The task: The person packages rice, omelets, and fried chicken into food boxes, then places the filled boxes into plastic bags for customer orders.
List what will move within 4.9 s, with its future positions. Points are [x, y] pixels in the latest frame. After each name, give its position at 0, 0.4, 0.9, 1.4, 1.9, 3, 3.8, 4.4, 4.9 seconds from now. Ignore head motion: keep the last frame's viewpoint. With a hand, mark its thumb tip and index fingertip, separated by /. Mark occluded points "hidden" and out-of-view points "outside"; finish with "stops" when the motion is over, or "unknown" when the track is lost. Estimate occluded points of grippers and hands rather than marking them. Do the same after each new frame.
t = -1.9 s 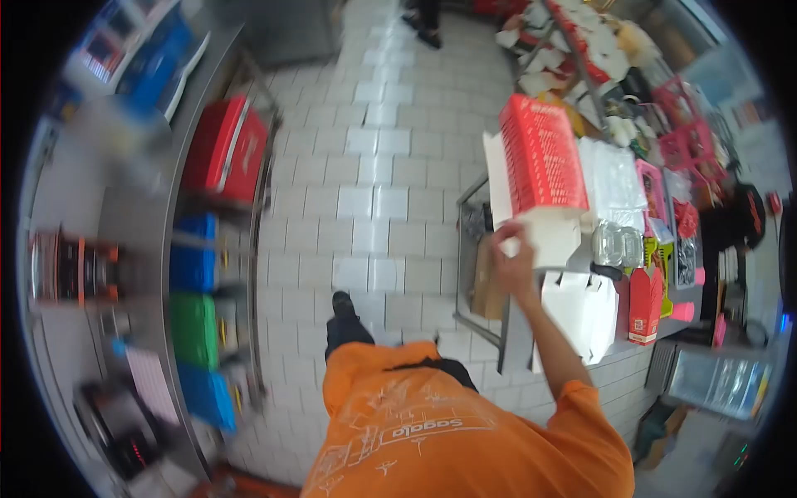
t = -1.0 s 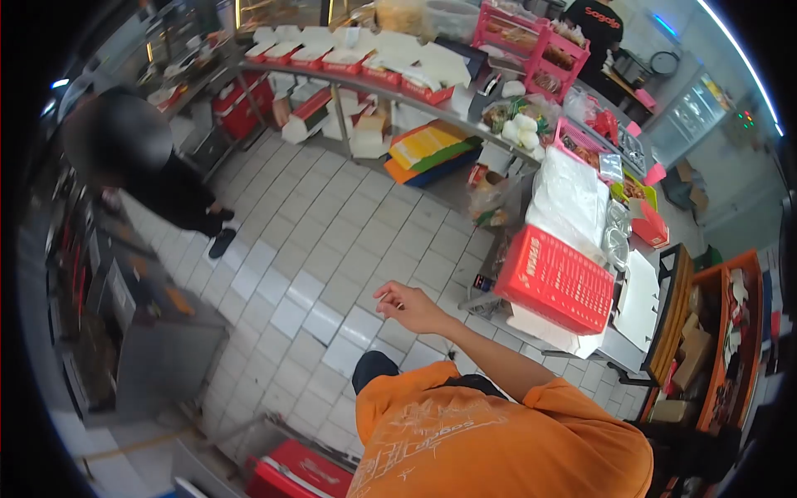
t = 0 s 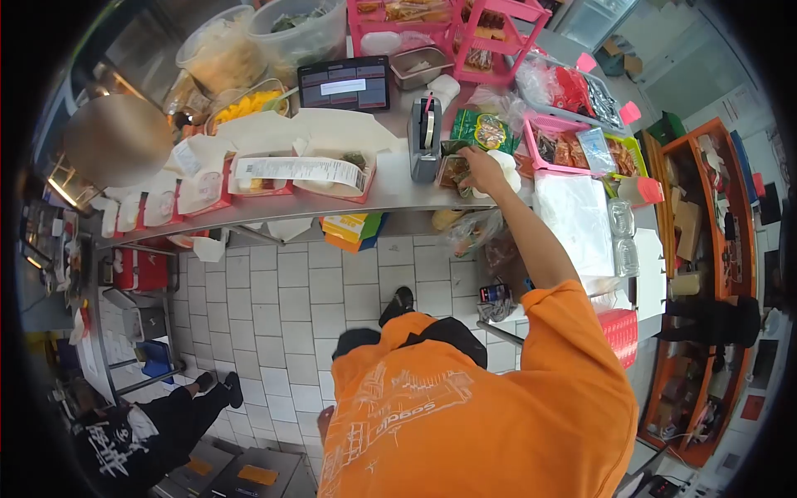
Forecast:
clear packet of green leaves: [453, 148] [453, 148] [456, 121] [458, 89] [459, 85] hidden hidden hidden hidden
clear packet of green leaves: [462, 182] [462, 182] [462, 182] [457, 166] [495, 126] hidden [411, 112] outside hidden
brown sauce packet: [448, 173] [448, 173] [448, 173] [448, 173] [448, 173] [472, 151] [386, 103] [277, 120] [359, 115]
left hand: [333, 409]/[330, 404] [320, 256]/[317, 248] [452, 138]/[452, 141] [462, 95]/[453, 89] [459, 88]/[456, 88] [414, 125]/[417, 117] [379, 90]/[385, 87] [274, 116]/[275, 104] [359, 114]/[356, 94]
right hand: [465, 184]/[460, 152] [469, 184]/[469, 145] [475, 169]/[474, 156] [474, 160]/[471, 149] [508, 121]/[497, 119] [462, 150]/[470, 139] [431, 68]/[428, 67] [321, 10]/outside [450, 171]/[456, 156]

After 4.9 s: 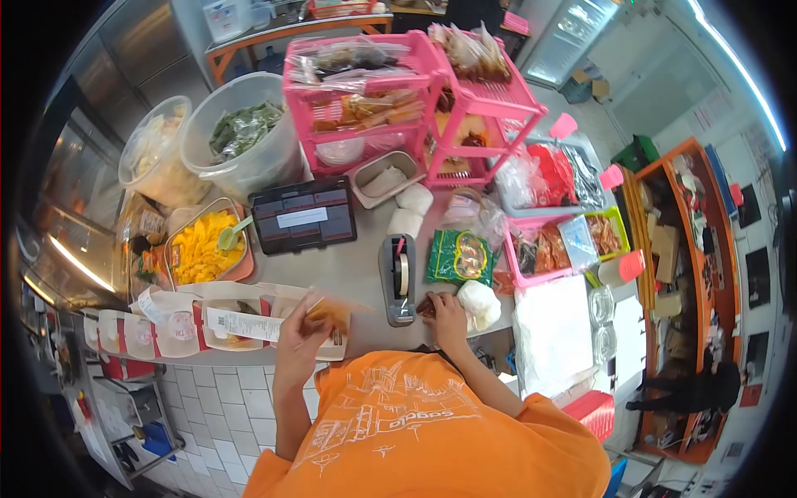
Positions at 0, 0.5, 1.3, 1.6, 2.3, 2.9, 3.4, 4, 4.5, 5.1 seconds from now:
long paper receipt: [254, 326] [254, 326] [254, 326] [258, 312] [380, 319] [381, 308] [377, 304] [376, 302] [378, 302] [343, 300]
gray tape dispenser: [398, 279] [398, 279] [398, 279] [400, 275] [411, 276] [414, 280] [414, 280] [414, 280] [404, 297] [344, 307]
brown sauce packet: [327, 315] [505, 114] hidden hidden hidden hidden hidden hidden hidden hidden
brown sauce packet: [427, 306] [515, 157] hidden hidden hidden hidden hidden hidden hidden hidden
left hand: [328, 325]/[319, 289] [507, 127]/[492, 105] [288, 377]/[280, 356] [279, 341]/[280, 328] [388, 323]/[374, 301] [392, 332]/[362, 290] [389, 326]/[364, 292] [387, 333]/[374, 308] [385, 336]/[376, 311] [169, 256]/[173, 249]
right hand: [428, 316]/[433, 298] [516, 141]/[510, 139] [390, 325]/[427, 289] [394, 313]/[426, 293] [412, 311]/[439, 297] [420, 306]/[446, 287] [421, 265]/[432, 250] [419, 341]/[427, 319] [399, 327]/[428, 300] [426, 328]/[449, 317]

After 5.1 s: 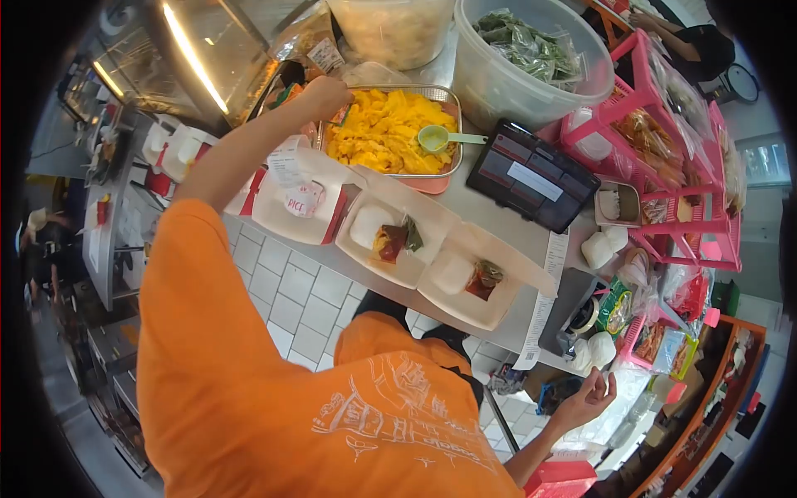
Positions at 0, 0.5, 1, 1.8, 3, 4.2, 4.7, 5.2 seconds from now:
light green scoop: [437, 138] [437, 138] [435, 138] [423, 154] [408, 170] [536, 282] [418, 148] [415, 138]
left hand: [333, 108]/[341, 103] [340, 107]/[345, 106] [332, 120]/[348, 104] [344, 86]/[342, 82] [350, 84]/[342, 80] [302, 188]/[309, 180] [353, 83]/[363, 75] [350, 85]/[356, 83]
right hand: [595, 372]/[610, 372] [520, 163]/[530, 150] [461, 138]/[458, 127] [440, 172]/[436, 168] [425, 159]/[419, 161] [523, 330]/[534, 310] [427, 180]/[424, 174] [436, 153]/[422, 147]

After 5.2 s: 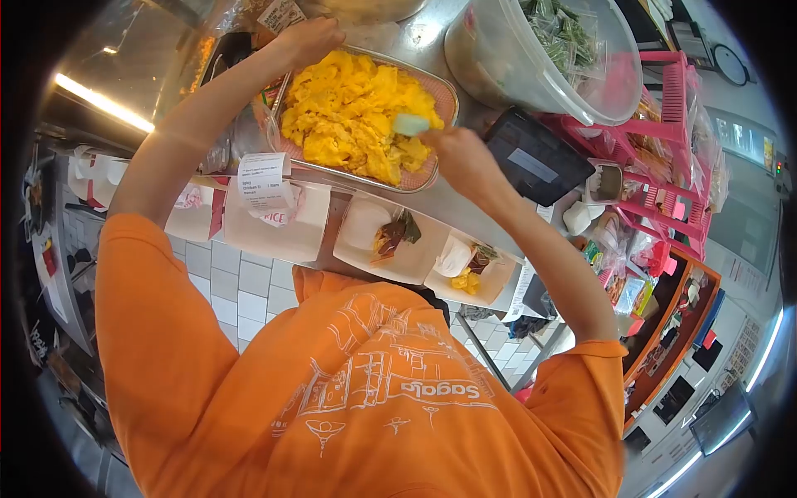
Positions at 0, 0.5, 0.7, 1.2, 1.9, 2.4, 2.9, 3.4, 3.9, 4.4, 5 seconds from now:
light green scoop: [412, 126] [409, 163] [416, 149] [410, 145] [469, 149] [424, 262] [441, 164] [421, 150] [412, 176] [446, 124] [446, 264]
left hand: [315, 51]/[322, 46] [315, 50]/[325, 44] [308, 57]/[324, 46] [314, 41]/[309, 28] [317, 30]/[311, 32] [395, 302]/[397, 293] [441, 310]/[433, 299] [416, 363]/[424, 344] [196, 200]/[182, 187] [179, 272]/[180, 247] [300, 295]/[287, 283]
right hand: [442, 149]/[422, 138] [439, 161]/[429, 162] [447, 152]/[439, 150] [434, 160]/[420, 154] [507, 174]/[490, 158] [444, 287]/[437, 278] [471, 174]/[462, 157] [448, 153]/[430, 152] [436, 178]/[423, 174] [491, 139]/[472, 128] [475, 285]/[465, 270]

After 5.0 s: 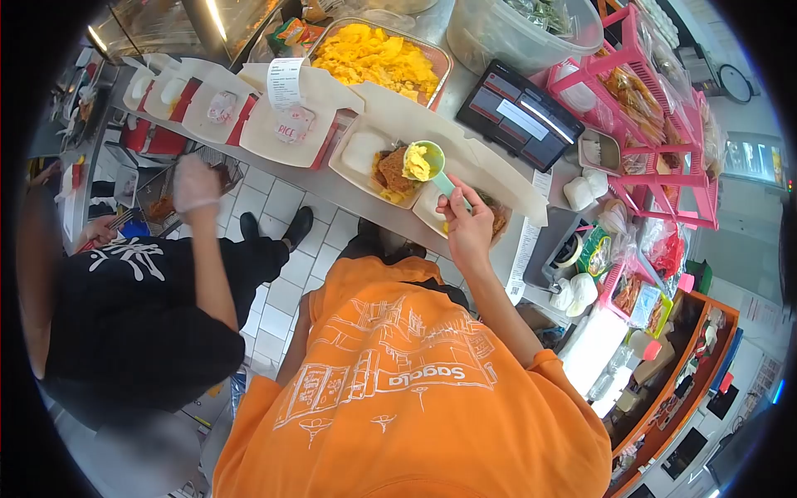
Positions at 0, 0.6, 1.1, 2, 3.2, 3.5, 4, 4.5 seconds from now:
light green scoop: [426, 163] [437, 173] [428, 49] hidden hidden hidden hidden hidden
bagged orange food box with receipt: hidden [251, 379] [251, 379] [278, 389] [271, 451] [272, 463] [279, 479] [277, 479]
left hand: [289, 213]/[281, 202] [338, 289]/[335, 293] [352, 313]/[354, 317] [300, 386]/[296, 375] [298, 440]/[287, 428] [298, 452]/[287, 436] [294, 468]/[282, 451] [297, 469]/[285, 451]
right hand: [455, 189]/[446, 177] [450, 207]/[455, 194] [455, 57]/[450, 42] [333, 388]/[326, 375] [305, 423]/[299, 412] [309, 430]/[302, 421] [307, 439]/[300, 428] [308, 440]/[300, 429]

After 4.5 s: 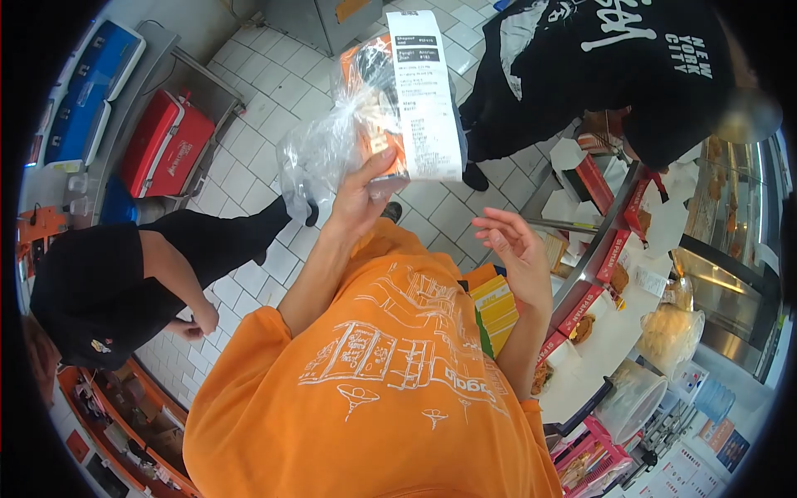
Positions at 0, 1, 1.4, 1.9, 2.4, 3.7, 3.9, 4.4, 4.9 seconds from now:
bagged orange food box with receipt: [398, 106] [291, 135] [292, 137] [285, 121] [263, 77] [154, 233] [135, 295] hidden hidden
left hand: [383, 148]/[400, 134] [302, 181]/[316, 158] [300, 183]/[311, 159] [287, 169]/[302, 148] [262, 117]/[277, 104] [171, 277]/[170, 243] [267, 208]/[275, 200] [386, 176]/[382, 178] [463, 301]/[468, 298]
right hand: [491, 230]/[485, 212] [470, 228]/[465, 210] unknown

